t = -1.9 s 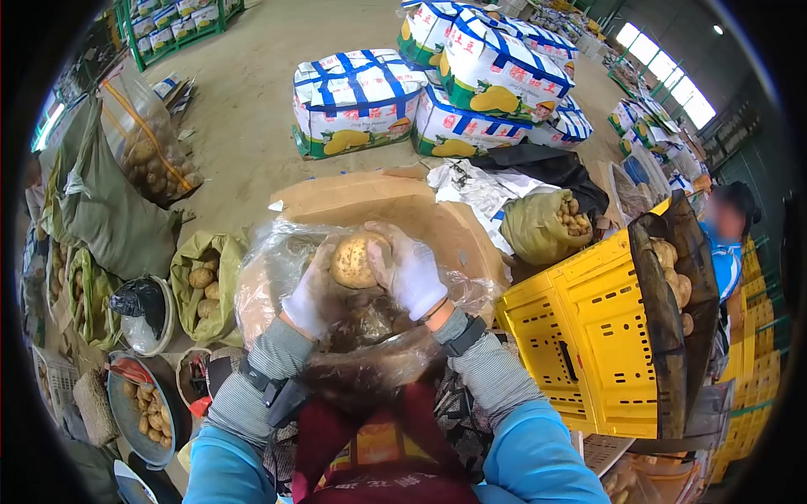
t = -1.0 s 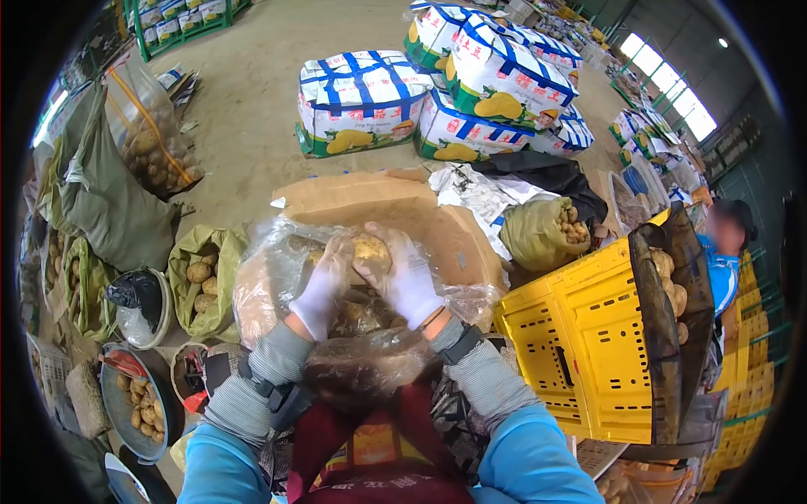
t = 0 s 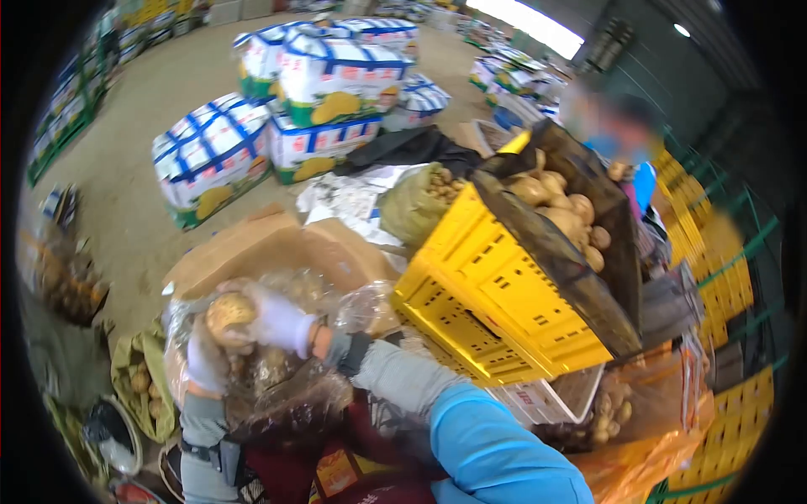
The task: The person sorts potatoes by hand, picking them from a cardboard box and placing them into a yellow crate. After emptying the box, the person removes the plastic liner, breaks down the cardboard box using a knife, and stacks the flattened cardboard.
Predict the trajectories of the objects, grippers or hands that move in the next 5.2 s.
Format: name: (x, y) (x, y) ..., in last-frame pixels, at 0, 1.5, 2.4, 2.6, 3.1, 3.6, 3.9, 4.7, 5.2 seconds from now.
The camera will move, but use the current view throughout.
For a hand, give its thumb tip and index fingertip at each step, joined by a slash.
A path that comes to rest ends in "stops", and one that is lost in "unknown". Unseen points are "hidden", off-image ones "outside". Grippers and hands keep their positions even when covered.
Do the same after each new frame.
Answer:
large oval potato: hidden (300, 307) (313, 305) (286, 291) (230, 316) (230, 316) (213, 308) (217, 307) (224, 314)
left hand: (201, 309)/(227, 302) (162, 310)/(181, 305) (168, 309)/(185, 303) (194, 317)/(206, 306) (237, 334)/(238, 307) (232, 337)/(231, 305) (204, 318)/(208, 292) (229, 332)/(216, 302) (199, 309)/(230, 299)
right hand: (231, 336)/(226, 286) (277, 287)/(289, 294) (302, 310)/(310, 285) (274, 274)/(285, 267) (229, 302)/(232, 276) (241, 266)/(236, 266) (246, 278)/(249, 273) (224, 304)/(227, 262) (221, 301)/(229, 277)

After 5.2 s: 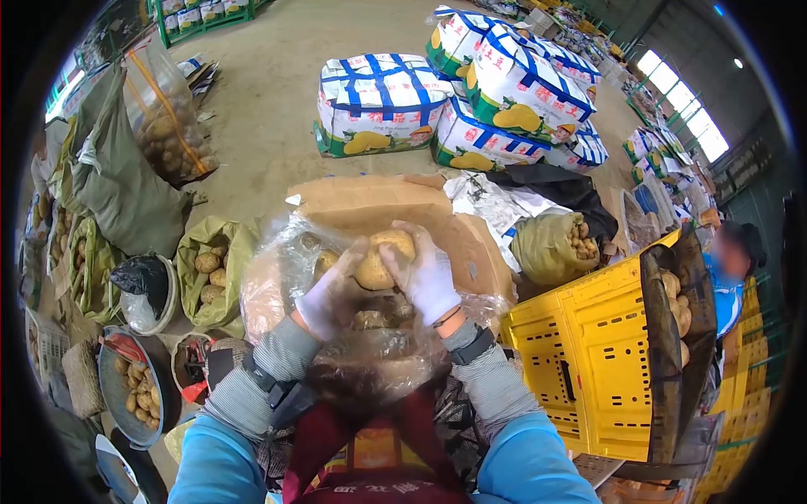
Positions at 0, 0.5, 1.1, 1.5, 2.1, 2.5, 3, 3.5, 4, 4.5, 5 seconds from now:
large oval potato: (383, 258) (378, 254) (380, 267) (477, 265) hidden hidden hidden hidden hidden hidden hidden
medium yellow potato: hidden hidden hidden hidden hidden hidden hidden hidden (390, 273) (390, 254) (393, 257)
left hand: (357, 240)/(392, 247) (356, 235)/(375, 237) (382, 295)/(376, 255) (385, 259)/(392, 230) (320, 238)/(341, 224) (288, 221)/(311, 213) (301, 214)/(323, 218) (313, 215)/(334, 220) (346, 247)/(363, 241) (380, 273)/(381, 252) (385, 269)/(391, 254)
right hand: (385, 244)/(401, 226) (376, 262)/(403, 220) (396, 236)/(400, 221) (481, 253)/(460, 229) (498, 248)/(465, 236) (415, 306)/(427, 300) (408, 307)/(418, 301) (397, 313)/(416, 304) (385, 236)/(375, 251) (402, 247)/(397, 237) (409, 238)/(406, 228)

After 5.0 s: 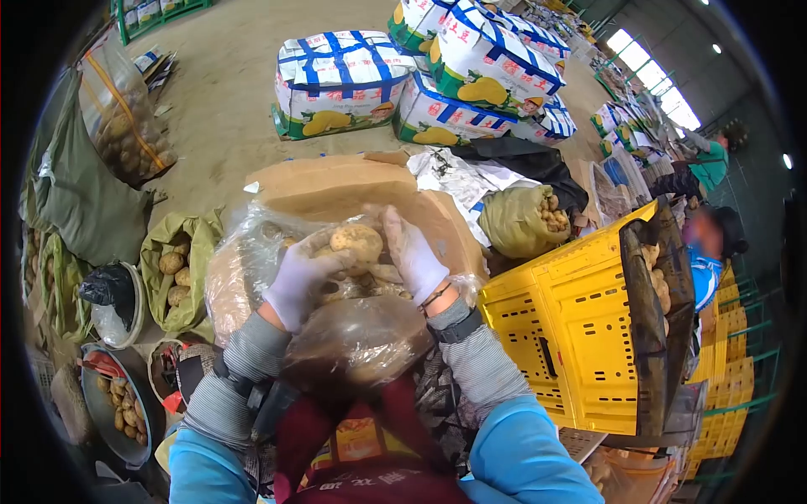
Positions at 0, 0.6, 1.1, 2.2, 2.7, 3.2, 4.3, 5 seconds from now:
medium yellow potato: (357, 243) (354, 243) (729, 413) hidden hidden hidden hidden hidden
small brown potato: hidden hidden hidden (268, 257) (275, 252) (289, 250) hidden hidden
left hand: (348, 256)/(354, 239) (334, 242)/(345, 241) (317, 239)/(330, 238) (270, 231)/(286, 237) (269, 219)/(290, 231) (279, 230)/(294, 225) (308, 233)/(324, 225) (289, 221)/(304, 220)
right hand: (372, 221)/(369, 210) (340, 261)/(344, 213) (722, 405)/(749, 400) (364, 317)/(368, 307) (388, 298)/(390, 296) (367, 251)/(356, 253) (368, 245)/(364, 255) (354, 276)/(368, 258)

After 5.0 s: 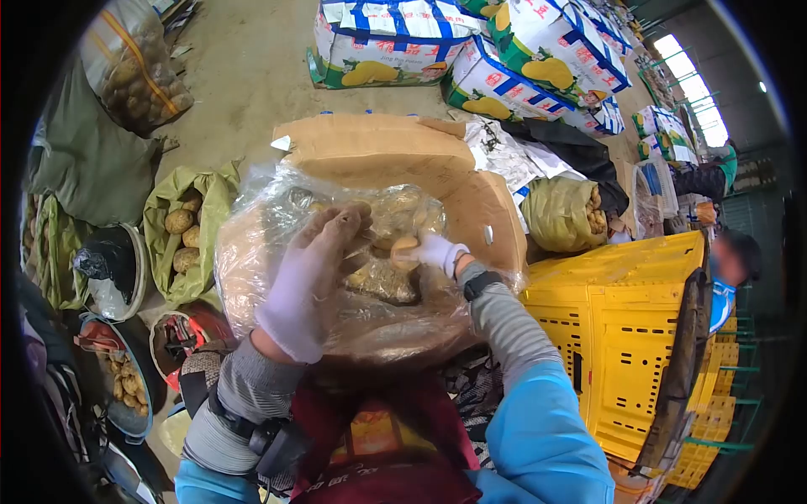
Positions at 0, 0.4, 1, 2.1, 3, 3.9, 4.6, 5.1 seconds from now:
smooth oval potato: (405, 251) (436, 258) (431, 243) (428, 256) (433, 241) (423, 248) (442, 263) hidden
left hand: (348, 215)/(363, 209) (408, 253)/(445, 249) (432, 277)/(429, 212) (426, 289)/(430, 222) (426, 271)/(405, 194) (419, 256)/(413, 215) (412, 244)/(419, 218) (348, 241)/(355, 212)
right hand: (396, 261)/(411, 238) (415, 280)/(442, 219) (421, 251)/(445, 205) (436, 241)/(429, 226) (458, 274)/(450, 196) (418, 281)/(431, 212) (441, 296)/(468, 232) (726, 346)/(736, 307)

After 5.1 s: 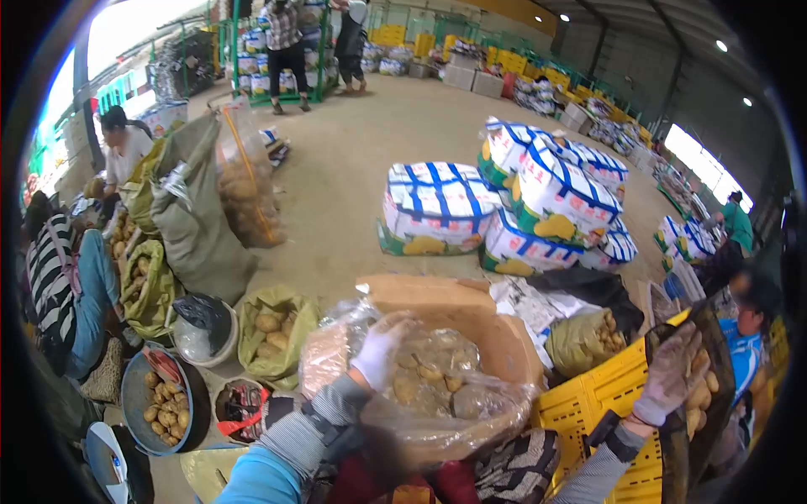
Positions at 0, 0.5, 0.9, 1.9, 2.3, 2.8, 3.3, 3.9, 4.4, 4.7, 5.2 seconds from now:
large long potato: hidden hidden hidden hidden (454, 356) (442, 353) (448, 348) (441, 343) (449, 339) (453, 336) (451, 349)
left hand: (409, 324)/(413, 316) (386, 304)/(394, 300) (389, 299)/(398, 300) (395, 301)/(402, 301) (412, 330)/(419, 328) (437, 345)/(437, 334) (462, 357)/(438, 311) (423, 319)/(432, 330) (444, 339)/(447, 319) (442, 340)/(445, 315) (434, 333)/(424, 324)
right hand: (698, 358)/(693, 325) (418, 395)/(423, 392) (523, 294)/(546, 277) (437, 351)/(451, 349) (461, 360)/(459, 354) (452, 339)/(458, 337) (457, 334)/(440, 338) (460, 332)/(460, 326) (458, 340)/(461, 324) (449, 347)/(469, 317) (436, 361)/(460, 323)

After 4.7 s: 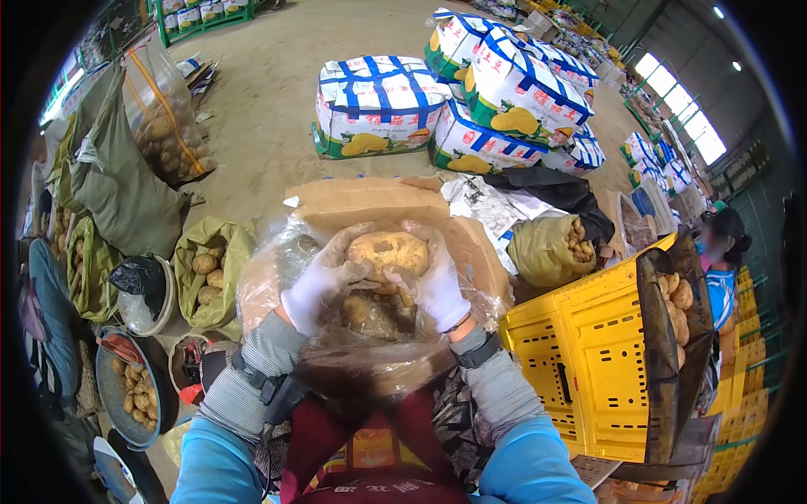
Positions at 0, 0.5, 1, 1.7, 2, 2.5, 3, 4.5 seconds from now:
large long potato: (388, 256) (388, 272) (713, 288) hidden hidden hidden hidden hidden
clear plastic box liner: (366, 320) (366, 320) (366, 320) (366, 320) (365, 309) (373, 313) (365, 300) (387, 314)
left hand: (371, 264)/(375, 227) (364, 253)/(354, 241) (341, 259)/(353, 246) (287, 228)/(313, 230) (279, 228)/(310, 234) (290, 228)/(320, 233) (284, 228)/(316, 233) (368, 248)/(370, 251)
right hand: (385, 270)/(409, 228) (369, 291)/(396, 237) (699, 293)/(693, 259) (377, 297)/(388, 292) (391, 257)/(408, 248) (390, 293)/(406, 281) (418, 255)/(428, 253) (377, 281)/(384, 248)

